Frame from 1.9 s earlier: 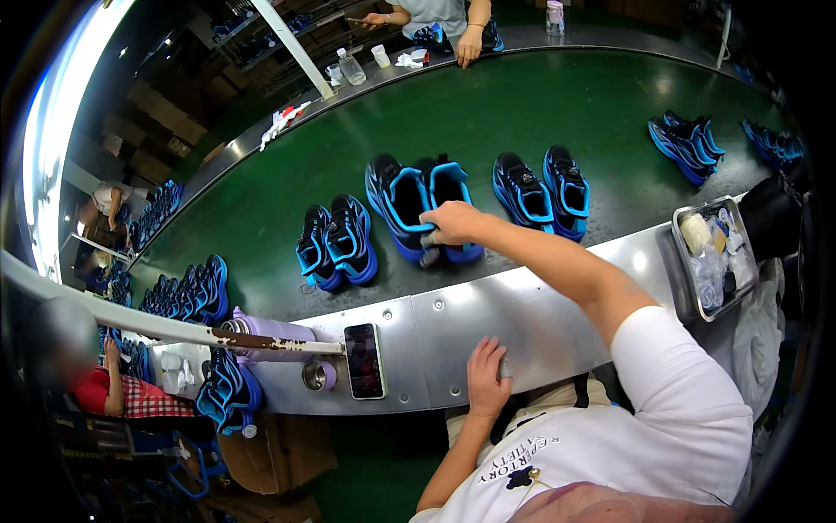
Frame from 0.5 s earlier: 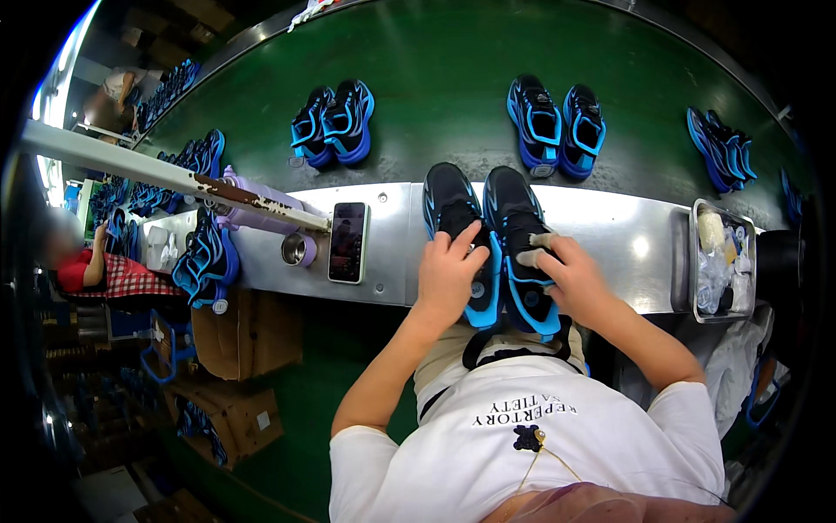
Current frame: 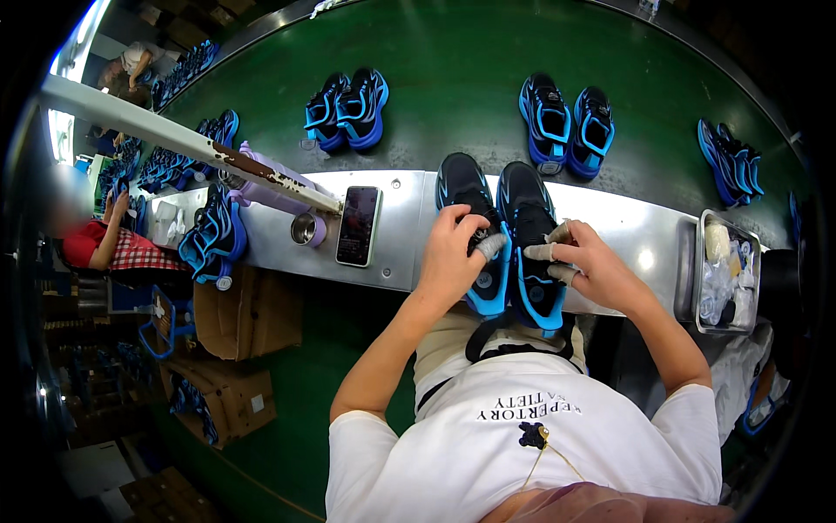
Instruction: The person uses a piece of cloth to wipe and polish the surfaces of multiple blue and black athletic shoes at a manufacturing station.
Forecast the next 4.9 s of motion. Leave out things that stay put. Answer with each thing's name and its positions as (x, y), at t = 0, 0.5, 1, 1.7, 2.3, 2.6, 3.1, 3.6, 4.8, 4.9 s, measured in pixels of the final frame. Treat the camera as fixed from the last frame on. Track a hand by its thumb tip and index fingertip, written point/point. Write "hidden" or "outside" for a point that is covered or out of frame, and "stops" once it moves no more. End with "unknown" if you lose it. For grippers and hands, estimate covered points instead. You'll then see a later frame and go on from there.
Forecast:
black and blue sneaker, left foot: (470, 229) (475, 229) (490, 230) stops
black and blue sneaker, right foot: (532, 242) (533, 244) (536, 243) (539, 246) (535, 249) (540, 250) (559, 250) stops
left hand: (490, 243)/(486, 223) (484, 248)/(496, 218) (536, 318)/(552, 297) (550, 294)/(564, 280) (552, 298)/(568, 291) (555, 298)/(568, 290) (564, 293)/(577, 287) (566, 295)/(578, 292) (569, 294)/(579, 293) (573, 294)/(583, 292)
right hand: (553, 276)/(535, 248) (556, 268)/(545, 243) (565, 269)/(536, 239) (562, 268)/(525, 240) (563, 275)/(530, 248) (561, 278)/(524, 256) (578, 275)/(542, 247) (572, 271)/(545, 241) (587, 275)/(550, 248) (582, 281)/(548, 261)

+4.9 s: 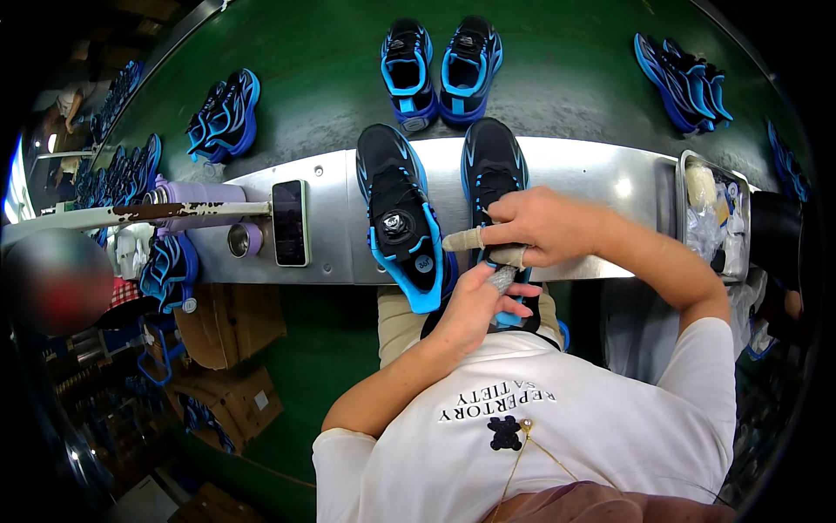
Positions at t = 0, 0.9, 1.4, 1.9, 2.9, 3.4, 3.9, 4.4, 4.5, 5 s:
black and blue sneaker, left foot: (402, 214) (402, 214) (402, 214) (408, 214) (412, 214) (412, 216) (420, 222) stops
left hand: (509, 273)/(524, 268) (514, 276)/(530, 266) (316, 276)/(288, 252) (413, 224)/(411, 205) (341, 215)/(323, 197) (420, 238)/(422, 208) (420, 249)/(426, 217) (416, 247)/(410, 209) (413, 246)/(406, 207) (412, 258)/(430, 222)
right hand: (518, 257)/(466, 242) (497, 246)/(468, 213) (502, 215)/(481, 186) (457, 168)/(428, 146) (430, 178)/(404, 165) (378, 151)/(359, 138) (386, 165)/(367, 151) stops

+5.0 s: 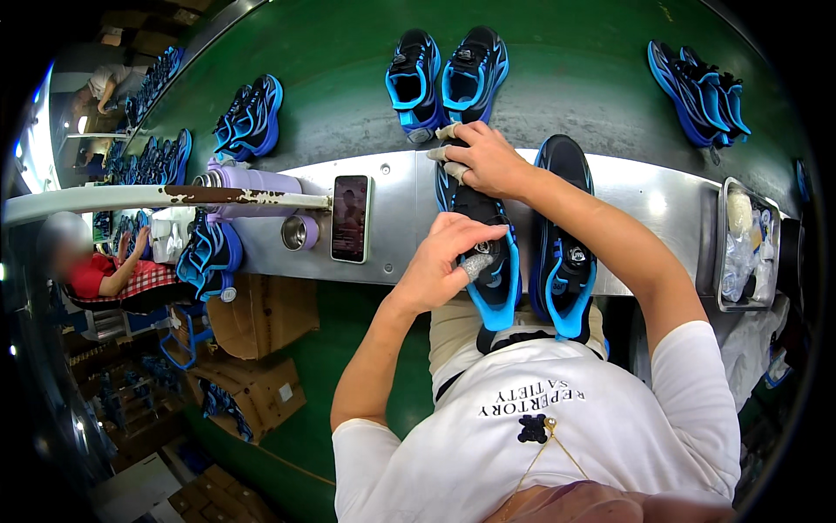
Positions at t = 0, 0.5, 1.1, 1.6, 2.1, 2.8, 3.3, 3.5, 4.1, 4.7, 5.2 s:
black and blue sneaker, left foot: (479, 233) (482, 236) (480, 234) (482, 233) (483, 235) (486, 234) (490, 233) (491, 231) (491, 236) stops
left hand: (479, 265)/(500, 231) (479, 274)/(498, 279) (485, 279)/(498, 269) (489, 281)/(503, 270) (496, 281)/(508, 273) (497, 283)/(510, 268) (501, 276)/(510, 278) (506, 280)/(511, 278) (497, 284)/(511, 278) (502, 282)/(515, 279) (490, 300)/(505, 286)
right hand: (451, 168)/(435, 155) (462, 168)/(446, 154) (501, 258)/(455, 234) (498, 260)/(446, 247) (505, 257)/(454, 229) (500, 266)/(454, 254) (473, 178)/(459, 167) (474, 180)/(455, 170) (506, 268)/(461, 260) (508, 254)/(470, 225) (525, 214)/(507, 176)

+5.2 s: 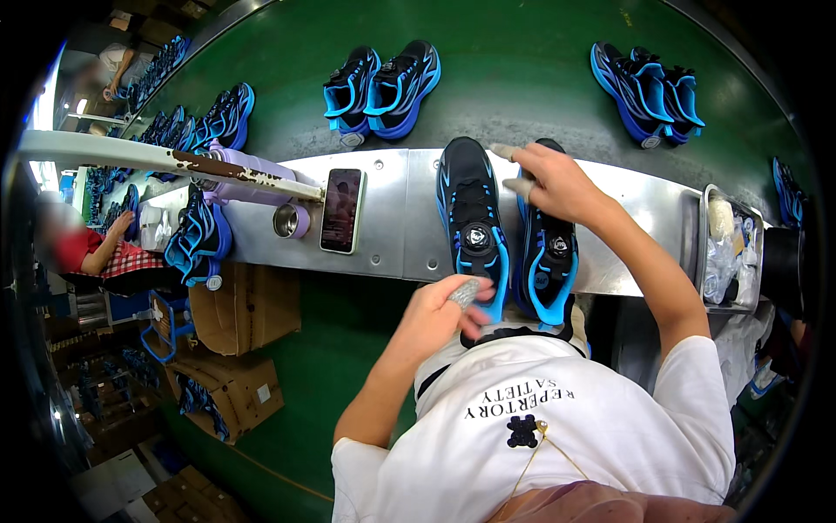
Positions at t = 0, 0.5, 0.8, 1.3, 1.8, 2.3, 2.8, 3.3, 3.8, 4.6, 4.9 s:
left hand: (466, 284)/(481, 274) (473, 246)/(457, 235) (474, 249)/(460, 235) (459, 279)/(463, 268) (472, 280)/(489, 265) (465, 262)/(484, 258) (524, 319)/(530, 288) (534, 307)/(538, 285) (552, 267)/(561, 271) (522, 327)/(535, 294) (439, 285)/(460, 255)
right hand: (500, 203)/(484, 170) (484, 261)/(469, 205) (483, 259)/(470, 205) (496, 256)/(467, 220) (492, 241)/(474, 218) (520, 212)/(498, 195) (590, 193)/(578, 177) (578, 205)/(568, 184) (534, 171)/(524, 161) (569, 174)/(557, 158) (575, 182)/(563, 164)

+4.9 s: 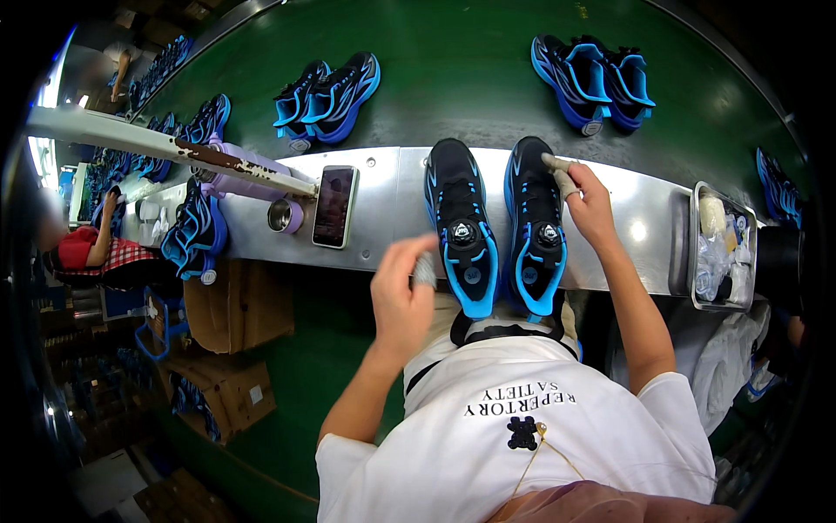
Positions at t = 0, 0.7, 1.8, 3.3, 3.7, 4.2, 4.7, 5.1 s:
left hand: (421, 273)/(441, 244) (430, 229)/(442, 225) (436, 257)/(454, 241) (471, 274)/(488, 270) (482, 280)/(497, 266) (475, 271)/(488, 259) (478, 267)/(493, 259) (476, 245)/(462, 232)
right hand: (557, 178)/(545, 161) (470, 195)/(448, 181) (456, 174)/(437, 168) (470, 260)/(437, 233) (486, 257)/(446, 236) (470, 250)/(440, 221) (480, 250)/(458, 227) (487, 268)/(466, 197)

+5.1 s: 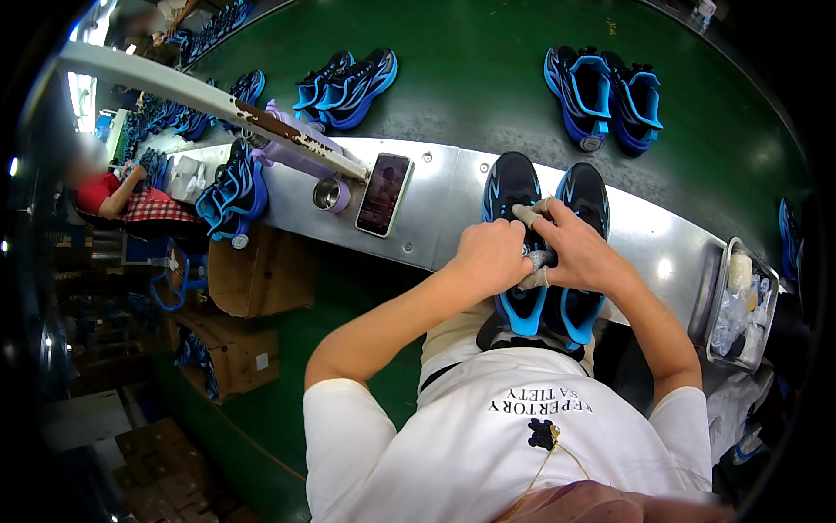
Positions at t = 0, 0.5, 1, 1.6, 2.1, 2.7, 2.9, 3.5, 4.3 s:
black and blue sneaker, left foot: (516, 242) (517, 242) (517, 244) (518, 241) (515, 242) (510, 226) (452, 176) (380, 77) (380, 77)
black and blue sneaker, right foot: (579, 251) (579, 251) (579, 251) (579, 251) (579, 251) (571, 246) (521, 183) (458, 72) (458, 72)
black and blue sneaker, left foot: (579, 97) (579, 97) (579, 97) (579, 97) (579, 97) (579, 97) (579, 97) (547, 81) (550, 239)
black and blue sneaker, right foot: (634, 105) (634, 105) (634, 105) (634, 105) (634, 105) (634, 105) (634, 105) (604, 84) (613, 248)
left hand: (520, 259)/(509, 244) (513, 266)/(506, 242) (506, 277)/(504, 253) (489, 299)/(501, 275) (514, 298)/(529, 280) (554, 271)/(538, 275) (493, 174)/(492, 170) (566, 130)/(559, 116) (514, 242)/(527, 201)
right hand: (528, 284)/(520, 211) (529, 285)/(522, 217) (543, 281)/(528, 220) (540, 277)/(515, 237) (532, 267)/(516, 240) (613, 206)/(595, 194) (637, 189)/(621, 182) (607, 129)/(610, 121) (594, 256)/(599, 212)

